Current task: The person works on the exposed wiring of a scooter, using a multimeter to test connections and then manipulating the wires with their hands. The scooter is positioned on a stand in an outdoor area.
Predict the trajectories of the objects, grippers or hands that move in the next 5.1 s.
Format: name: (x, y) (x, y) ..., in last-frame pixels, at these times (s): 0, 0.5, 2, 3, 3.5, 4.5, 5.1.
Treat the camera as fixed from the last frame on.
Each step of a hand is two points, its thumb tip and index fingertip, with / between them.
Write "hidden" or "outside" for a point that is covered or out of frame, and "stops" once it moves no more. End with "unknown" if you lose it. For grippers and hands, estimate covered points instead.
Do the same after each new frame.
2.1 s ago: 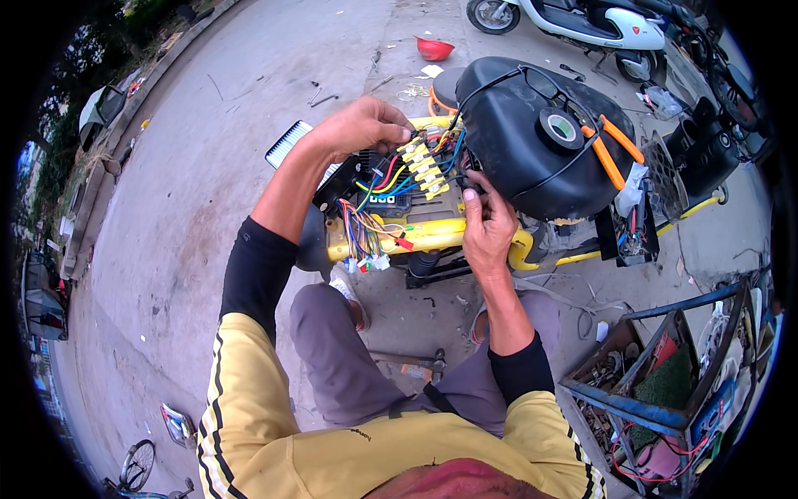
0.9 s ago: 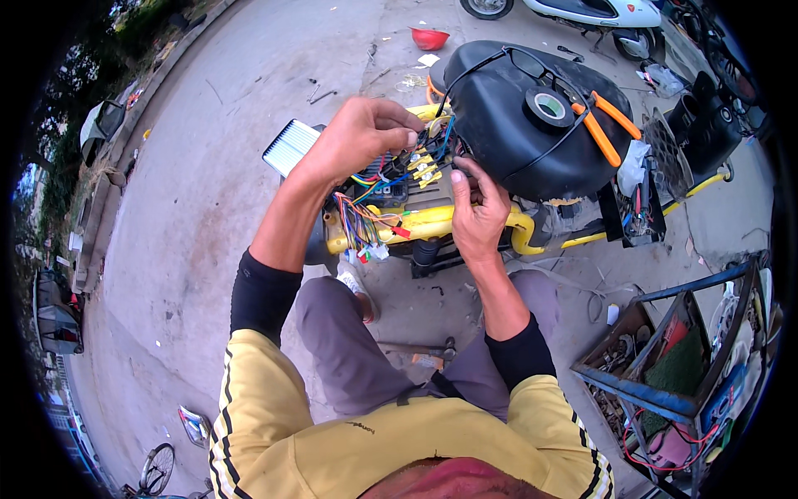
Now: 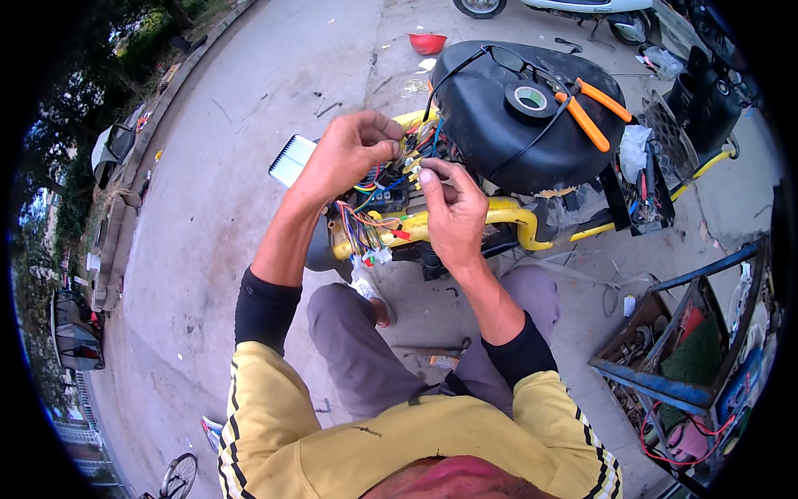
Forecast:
left hand: (394, 150)/(397, 141) (393, 159)/(396, 146) (400, 148)/(400, 152) stops
right hand: (421, 173)/(422, 165) (412, 159)/(414, 160) stops

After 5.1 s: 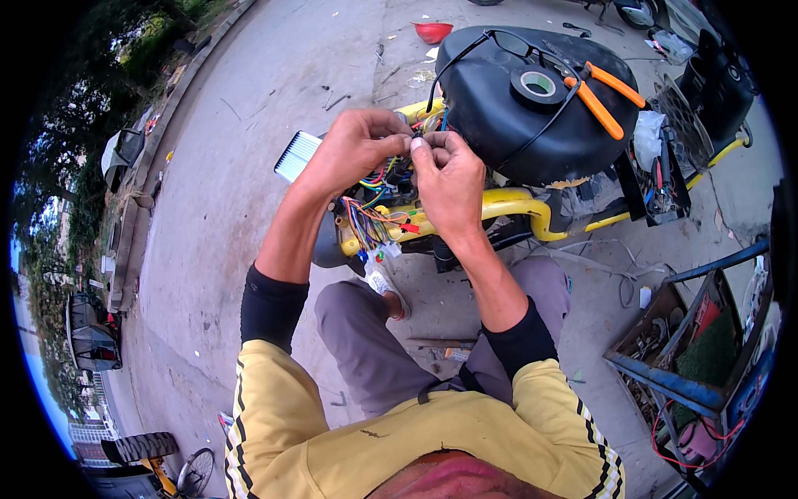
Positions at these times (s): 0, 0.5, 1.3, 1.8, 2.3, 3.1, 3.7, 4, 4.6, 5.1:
yellow terminal block with colored wires: (407, 161) (408, 161) (412, 150) (432, 142) (425, 148) (411, 158) stops
left hand: (408, 143)/(408, 145) (405, 142)/(407, 143) (387, 128)/(391, 121) (414, 123)/(408, 114) (391, 208)/(380, 209) (344, 305)/(338, 312) (350, 281)/(345, 287) (356, 276)/(350, 285) (359, 280)/(352, 285) (353, 286)/(347, 290)
right hand: (416, 145)/(420, 146) (419, 142)/(419, 147) (432, 157)/(434, 152) (465, 160)/(462, 153) (486, 152)/(483, 141) (472, 160)/(473, 155) (444, 166)/(435, 164) (465, 157)/(454, 153) (470, 159)/(460, 156) (476, 159)/(467, 156)

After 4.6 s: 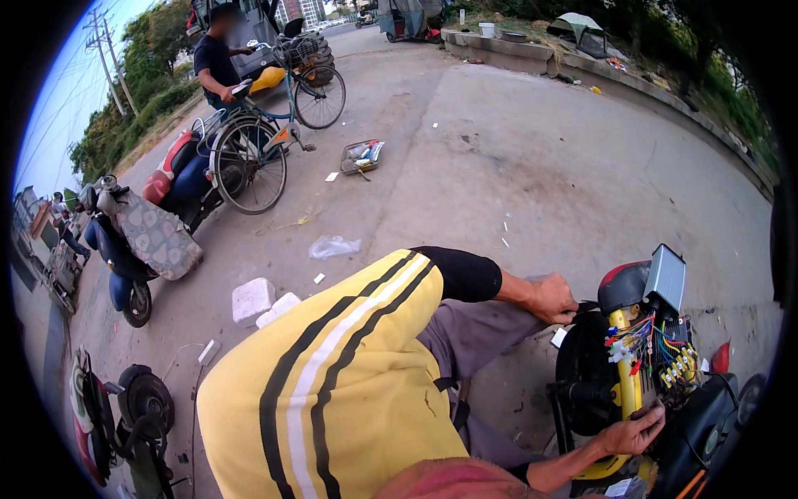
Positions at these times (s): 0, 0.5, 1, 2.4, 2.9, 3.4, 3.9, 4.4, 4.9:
left hand: (568, 318)/(562, 310) (564, 313)/(559, 306) (564, 314)/(559, 307) (565, 317)/(558, 310) (559, 309)/(552, 304) (561, 313)/(555, 306) (560, 315)/(554, 307) (550, 292)/(541, 285) (514, 302)/(512, 292)
right hand: (661, 411)/(661, 403) (659, 415)/(659, 408) (657, 419)/(656, 412) (655, 421)/(657, 414) (652, 414)/(652, 406) (650, 419)/(651, 411) (650, 419)/(652, 411) (642, 436)/(641, 435) outside

